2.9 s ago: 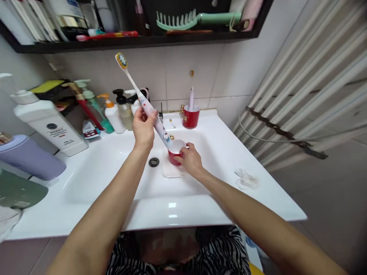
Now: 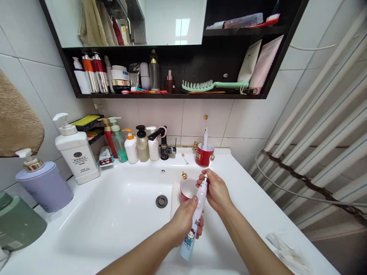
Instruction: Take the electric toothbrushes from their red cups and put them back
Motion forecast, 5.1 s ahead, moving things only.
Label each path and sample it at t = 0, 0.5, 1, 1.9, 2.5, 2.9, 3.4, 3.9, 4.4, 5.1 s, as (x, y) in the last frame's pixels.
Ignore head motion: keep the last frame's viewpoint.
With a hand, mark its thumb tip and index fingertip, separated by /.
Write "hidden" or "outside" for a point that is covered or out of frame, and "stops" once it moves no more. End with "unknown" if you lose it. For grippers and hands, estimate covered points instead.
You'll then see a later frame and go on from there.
Hello Kitty electric toothbrush: (194, 218) (182, 201) (180, 199) (198, 223) (197, 223) (196, 223) (195, 221) (193, 218) (193, 216) (201, 175)
white toothbrush head with yellow bristles: (210, 163) (197, 161) (183, 157) (179, 159) stops
white toothbrush head with yellow bristles: (185, 158) (185, 158) (185, 158) (213, 167) (212, 165) (211, 165) (209, 165) (208, 166) (207, 165) (241, 150)
left hand: (197, 195)/(203, 211) (177, 178)/(186, 188) (174, 176)/(183, 185) (198, 199)/(204, 213) (197, 198)/(202, 211) (197, 197)/(201, 210) (196, 195)/(202, 208) (196, 195)/(199, 207) (195, 195)/(199, 207) (185, 191)/(185, 184)
right hand: (206, 169)/(204, 172) (197, 166)/(198, 168) (180, 162)/(179, 162) (209, 172)/(209, 175) (207, 173)/(206, 177) (206, 173)/(206, 178) (205, 174)/(204, 181) (201, 174)/(202, 182) (201, 172)/(201, 182) (213, 168)/(212, 162)

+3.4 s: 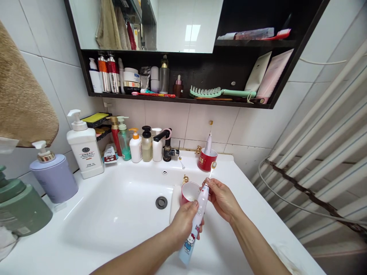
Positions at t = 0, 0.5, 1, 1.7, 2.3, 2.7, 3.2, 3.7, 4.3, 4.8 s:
Hello Kitty electric toothbrush: (196, 224) (193, 221) (194, 219) (204, 180) (212, 192) (241, 165) (233, 150) (224, 149) stops
pink and blue electric toothbrush: (208, 145) (208, 145) (208, 145) (208, 145) (208, 145) (208, 145) (208, 145) (207, 159) (204, 183) (202, 187)
red cup with gold handle: (190, 195) (190, 195) (190, 195) (190, 195) (212, 207) (238, 184) (230, 166) (227, 163) stops
red cup with gold handle and lettering: (207, 160) (207, 160) (207, 160) (207, 160) (207, 160) (207, 160) (207, 160) (207, 175) (196, 209) (193, 212)
white toothbrush head with yellow bristles: (212, 170) (211, 170) (210, 169) (245, 158) (218, 159) (247, 139) (237, 131) (224, 129) stops
white toothbrush head with yellow bristles: (210, 127) (210, 127) (210, 127) (210, 127) (210, 127) (210, 127) (210, 127) (213, 137) (221, 147) (226, 144)
left hand: (198, 199)/(203, 211) (198, 198)/(200, 211) (197, 198)/(200, 210) (187, 194)/(187, 187) (207, 209)/(210, 210) (235, 183)/(237, 184) (229, 163)/(231, 161) (206, 181)/(208, 178) (193, 202)/(194, 195) (192, 186)/(198, 189)
right hand: (208, 179)/(206, 185) (204, 178)/(204, 186) (204, 176)/(204, 186) (216, 173)/(216, 167) (214, 176)/(209, 173) (239, 163)/(235, 160) (231, 150)/(228, 149) (215, 160)/(216, 153) (209, 175)/(207, 169) (211, 174)/(205, 165)

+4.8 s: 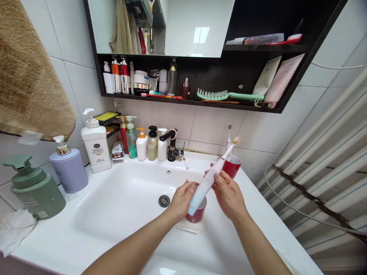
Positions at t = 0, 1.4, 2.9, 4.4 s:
pink and blue electric toothbrush: (205, 187) (202, 210) (196, 209) (201, 213)
red cup with gold handle and lettering: (196, 209) (193, 192) stops
white toothbrush head with yellow bristles: (185, 163) (185, 163) (185, 163) (223, 169)
white toothbrush head with yellow bristles: (232, 147) (221, 163) (215, 166) (190, 162)
left hand: (196, 185)/(202, 188) (204, 196)/(207, 209) (195, 190)/(201, 205) (203, 198)/(205, 212)
right hand: (215, 174)/(210, 165) (217, 172)/(212, 174) (212, 172)/(209, 173) (217, 172)/(217, 174)

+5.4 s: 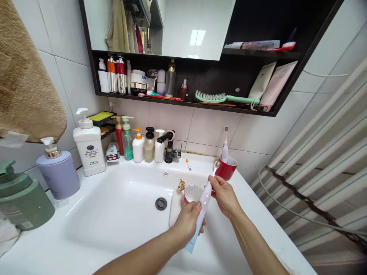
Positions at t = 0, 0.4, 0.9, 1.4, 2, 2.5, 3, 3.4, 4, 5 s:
Hello Kitty electric toothbrush: (225, 153) (225, 153) (225, 153) (225, 153) (225, 153) (225, 153) (225, 153) hidden hidden (250, 187)
pink and blue electric toothbrush: (198, 217) (190, 230) (199, 209) (205, 184) (218, 150) (211, 147) stops
red cup with gold handle: (227, 168) (227, 168) (227, 168) (227, 168) (227, 168) (227, 168) (227, 168) (227, 168) hidden (231, 201)
red cup with gold handle and lettering: (192, 196) (192, 196) (192, 196) (197, 207) (209, 169) (207, 167) stops
white toothbrush head with yellow bristles: (216, 169) (203, 171) (216, 162) (222, 148) (220, 132) (209, 130) (204, 130) stops
white toothbrush head with yellow bristles: (226, 134) (226, 134) (226, 134) (226, 134) (226, 134) (226, 134) (226, 134) (226, 134) (226, 134) (274, 164)
left hand: (201, 200)/(203, 214) (194, 191)/(200, 202) (197, 193)/(203, 207) (193, 209)/(193, 195) (211, 173)/(209, 171) (209, 165)/(208, 161) (203, 162)/(202, 150) (244, 169)/(213, 127) (202, 137)/(223, 176) (193, 202)/(193, 207)
right hand: (209, 176)/(210, 183) (201, 179)/(202, 188) (209, 177)/(204, 182) (204, 179)/(204, 174) (213, 157)/(211, 157) (211, 154)/(210, 155) (215, 160)/(218, 151) (244, 160)/(270, 129) (262, 151)/(242, 181) (236, 203)/(237, 203)

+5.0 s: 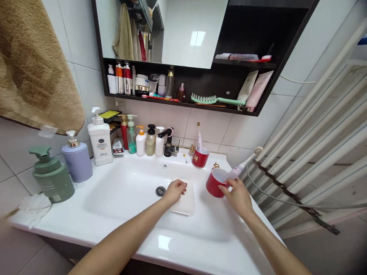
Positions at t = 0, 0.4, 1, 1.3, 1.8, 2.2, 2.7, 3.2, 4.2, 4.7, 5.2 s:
Hello Kitty electric toothbrush: (234, 174) (191, 177) (192, 173) (185, 166) (186, 195) (186, 193) (187, 196) (187, 197) (180, 190) (182, 195) (188, 200)
red cup with gold handle: (217, 183) (186, 193) (185, 192) (183, 180) stops
white toothbrush head with yellow bristles: (253, 155) (197, 156) (196, 152) (173, 133) (199, 158) (202, 159) (202, 160) (203, 160) (183, 157) stops
white toothbrush head with yellow bristles: (185, 158) (185, 158) (185, 158) (185, 158) (185, 158) (185, 158) (185, 158) (185, 158) (185, 158) (196, 156) (204, 162)
left hand: (187, 184)/(187, 188) (189, 180)/(188, 168) (193, 175)/(192, 174) (186, 163)/(186, 162) (186, 180)/(192, 192) (187, 179)/(191, 192) (188, 180)/(192, 194) (187, 181)/(192, 195) (179, 176)/(185, 186) (182, 179)/(187, 190) (188, 187)/(191, 199)
right hand: (221, 185)/(222, 185) (191, 190)/(190, 190) (190, 189)/(186, 184) (197, 172)/(195, 167) (195, 164)/(192, 166) (196, 163)/(194, 166) (197, 165)/(196, 168) (198, 165)/(196, 168) (182, 158)/(182, 158) (191, 159)/(191, 160) (201, 166)/(202, 169)

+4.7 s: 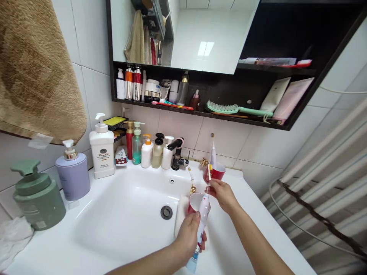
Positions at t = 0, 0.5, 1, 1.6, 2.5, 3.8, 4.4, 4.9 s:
Hello Kitty electric toothbrush: (199, 231) (208, 242) (206, 241) (206, 237) (208, 197) (247, 168) (250, 165) (250, 165)
pink and blue electric toothbrush: (214, 157) (214, 157) (214, 157) (214, 157) (214, 157) (214, 157) (216, 163) (202, 201)
red cup with gold handle: (196, 205) (196, 205) (196, 205) (196, 205) (205, 216) (251, 188) stops
red cup with gold handle and lettering: (216, 173) (216, 173) (216, 173) (216, 173) (216, 173) (216, 173) (219, 180) (205, 225)
white toothbrush head with yellow bristles: (213, 140) (213, 140) (213, 140) (213, 140) (213, 140) (213, 140) (218, 143) (202, 169)
white toothbrush head with yellow bristles: (210, 173) (224, 185) (222, 185) (222, 183) (227, 166) (254, 149) stops
left hand: (198, 209)/(204, 223) (207, 222)/(210, 237) (206, 216)/(212, 236) (205, 212)/(212, 231) (201, 221)/(197, 201) (247, 186)/(244, 181) (220, 185)/(221, 181) (205, 232)/(208, 229)
right hand: (207, 180)/(206, 181) (222, 192)/(223, 196) (218, 194)/(217, 200) (217, 192)/(215, 200) (217, 181)/(213, 177) (245, 164)/(241, 164) (238, 166)/(237, 161) (205, 194)/(202, 189)

